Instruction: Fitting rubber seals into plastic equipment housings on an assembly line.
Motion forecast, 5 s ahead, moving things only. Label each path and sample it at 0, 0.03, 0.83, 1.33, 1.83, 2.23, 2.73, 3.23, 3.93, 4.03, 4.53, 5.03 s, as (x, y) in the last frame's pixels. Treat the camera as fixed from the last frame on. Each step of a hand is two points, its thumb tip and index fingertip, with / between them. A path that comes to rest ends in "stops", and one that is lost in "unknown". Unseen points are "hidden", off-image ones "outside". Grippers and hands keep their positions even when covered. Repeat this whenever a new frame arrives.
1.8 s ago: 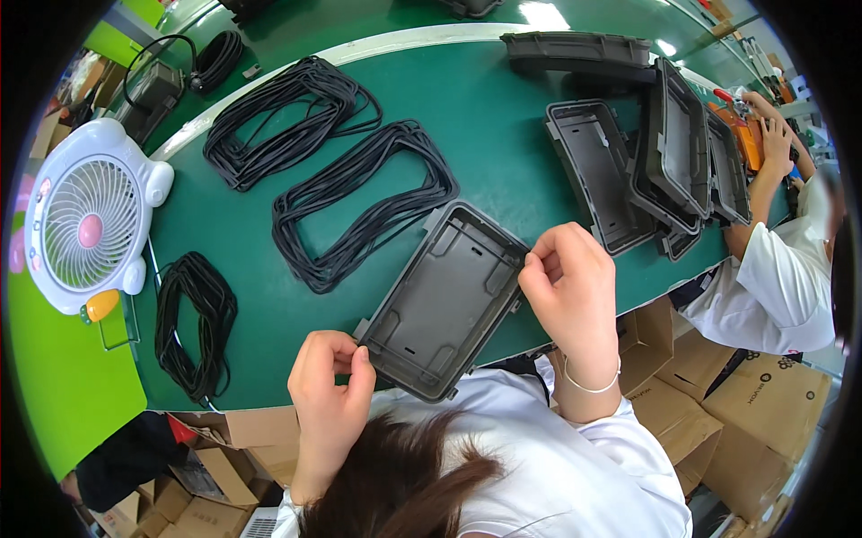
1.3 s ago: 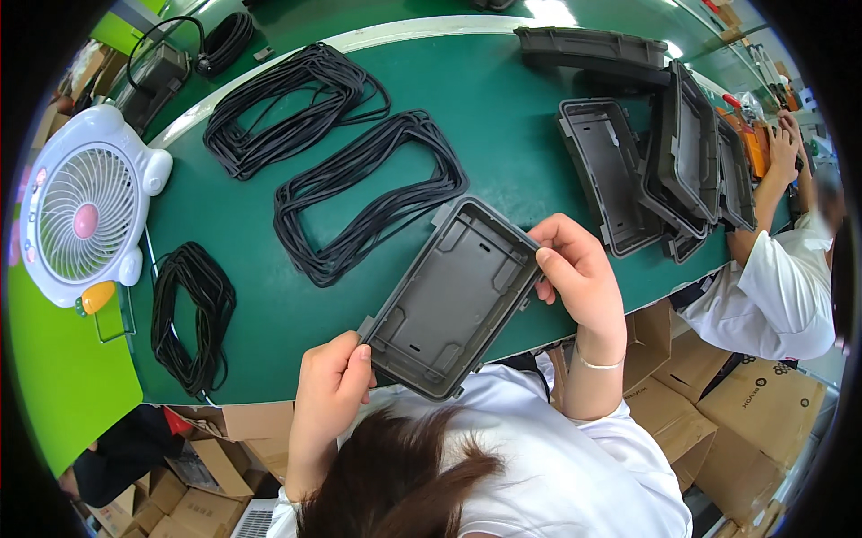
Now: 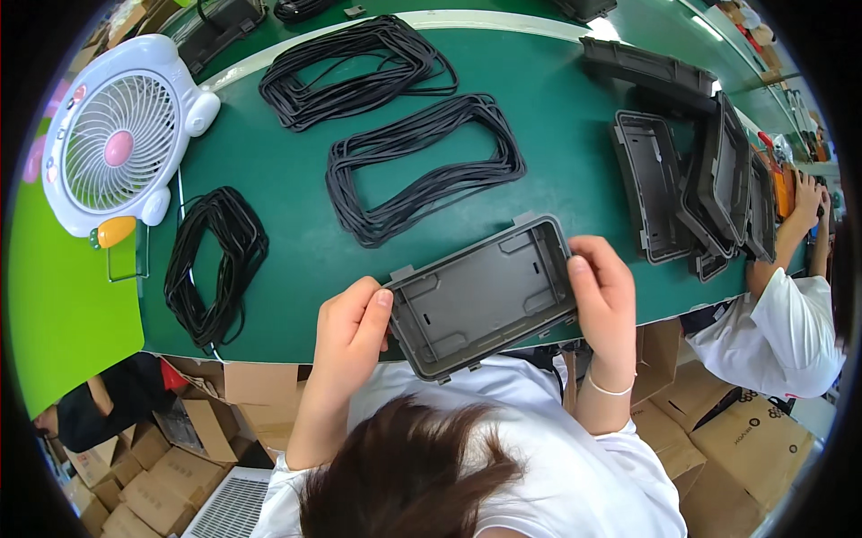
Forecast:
dark gray plastic housing shell: (481, 297) (481, 298) (508, 306) (509, 313) (498, 312) (492, 309) (494, 299) (488, 269) (508, 253) (508, 234) (520, 207) (531, 202)
left hand: (387, 293)/(379, 322) (387, 293)/(379, 322) (425, 326)/(429, 294) (463, 248)/(445, 275) (442, 251)/(425, 278) (438, 254)/(428, 272) (454, 265)/(430, 293) (446, 255)/(424, 286) (468, 273)/(453, 292) (471, 257)/(455, 276) (480, 271)/(455, 281) (491, 286)/(457, 220)
right hand: (573, 265)/(571, 267) (570, 261)/(567, 258) (592, 254)/(569, 237) (554, 237)/(542, 226) (538, 241)/(525, 230) (536, 237)/(523, 221) (536, 244)/(531, 215) (533, 226)/(531, 196) (552, 262)/(550, 236) (556, 245)/(551, 224) (571, 245)/(561, 226) (610, 268)/(594, 235)

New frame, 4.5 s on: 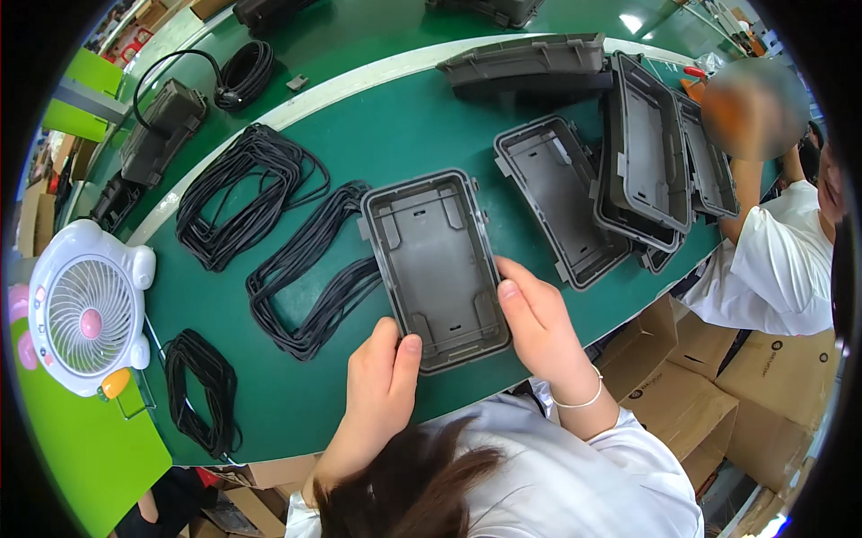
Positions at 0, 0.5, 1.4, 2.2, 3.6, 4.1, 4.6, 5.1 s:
dark gray plastic housing shell: (435, 270) (438, 269) (472, 278) (704, 151) stops
dark gray plastic housing shell: (273, 9) (273, 9) (273, 9) (273, 9) outside (364, 386) (371, 382) (377, 382)
left hand: (417, 342)/(399, 357) (424, 363)/(371, 314) (380, 386)/(330, 322) (280, 357)/(254, 314) outside (340, 437)/(326, 429) (369, 429)/(367, 427) (322, 440)/(297, 415)
right hand: (496, 292)/(486, 270) (543, 303)/(524, 266) (525, 360)/(526, 340) (709, 235)/(737, 213) (451, 345)/(441, 332) (451, 418)/(412, 375) (464, 382)/(435, 368) (387, 181)/(389, 175)

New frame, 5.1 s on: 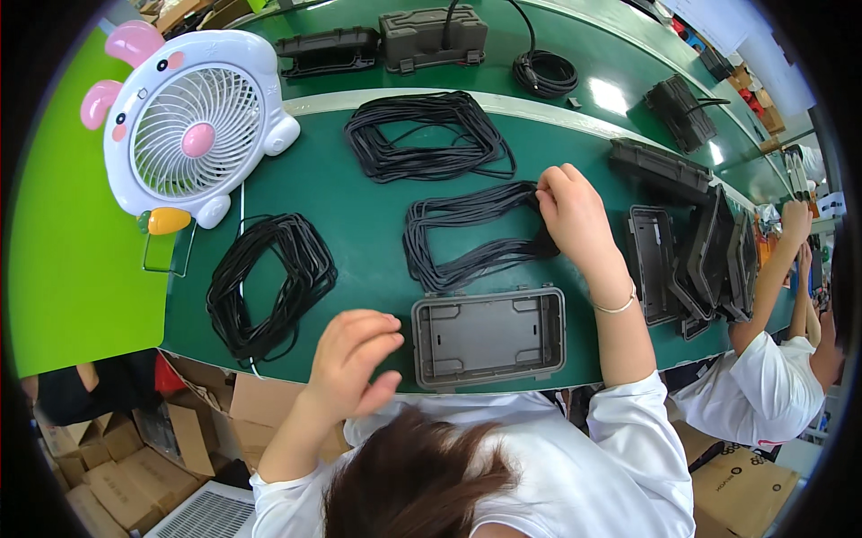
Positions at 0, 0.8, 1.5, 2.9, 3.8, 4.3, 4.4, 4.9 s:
black rubber seal loop: hidden (493, 268) (511, 291) (483, 338) (488, 332) (491, 338) stops
left hand: (404, 374)/(402, 338) (450, 301)/(458, 258) (388, 346)/(381, 356) (413, 378)/(412, 402) (423, 332)/(417, 278) (418, 337)/(405, 303) (419, 344)/(405, 315) (405, 343)/(406, 322)
right hand: (540, 196)/(546, 193) (541, 274)/(550, 264) (618, 283)/(618, 286) (562, 286)/(548, 285) (542, 327)/(560, 297) (571, 334)/(568, 291) (576, 336)/(578, 299) (567, 333)/(578, 325)

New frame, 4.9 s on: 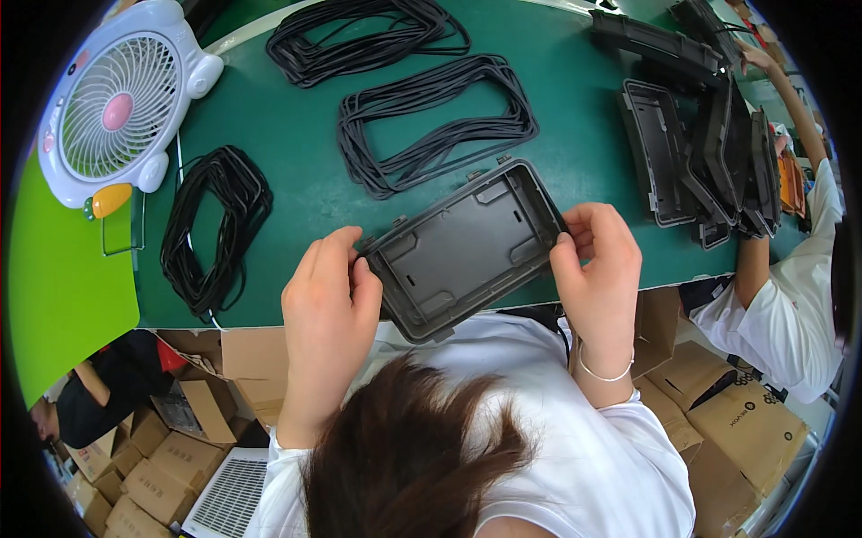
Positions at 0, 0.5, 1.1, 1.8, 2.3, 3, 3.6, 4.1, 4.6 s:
left hand: (358, 262)/(354, 237) (380, 257)/(372, 247) (379, 257)/(370, 250) (379, 258)/(371, 253) (379, 244)/(366, 236) (360, 245)/(349, 251) (360, 234)/(354, 270) (367, 251)/(357, 289) (394, 282)/(363, 294)
right hand: (561, 236)/(574, 225) (568, 246)/(580, 249) (568, 245)/(578, 244) (571, 249)/(578, 244) (570, 235)/(561, 218) (553, 217)/(545, 198) (557, 219)/(547, 197) (553, 217)/(545, 198) (542, 229)/(553, 169)

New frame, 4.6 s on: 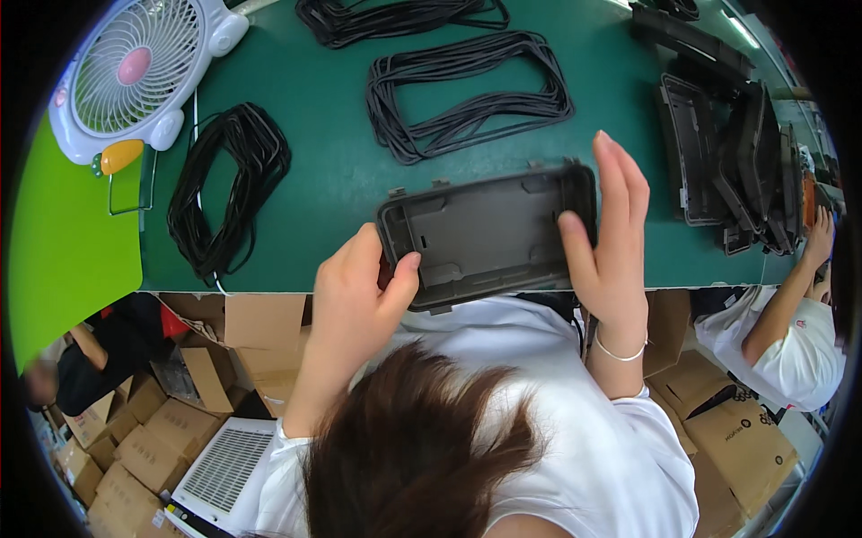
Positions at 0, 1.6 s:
dark gray plastic housing shell: (486, 235) (511, 251)
black rubber seal loop: (486, 235) (511, 251)
left hand: (414, 252)/(380, 263) (468, 212)/(441, 243)
right hand: (572, 212)/(589, 151) (565, 196)/(554, 173)

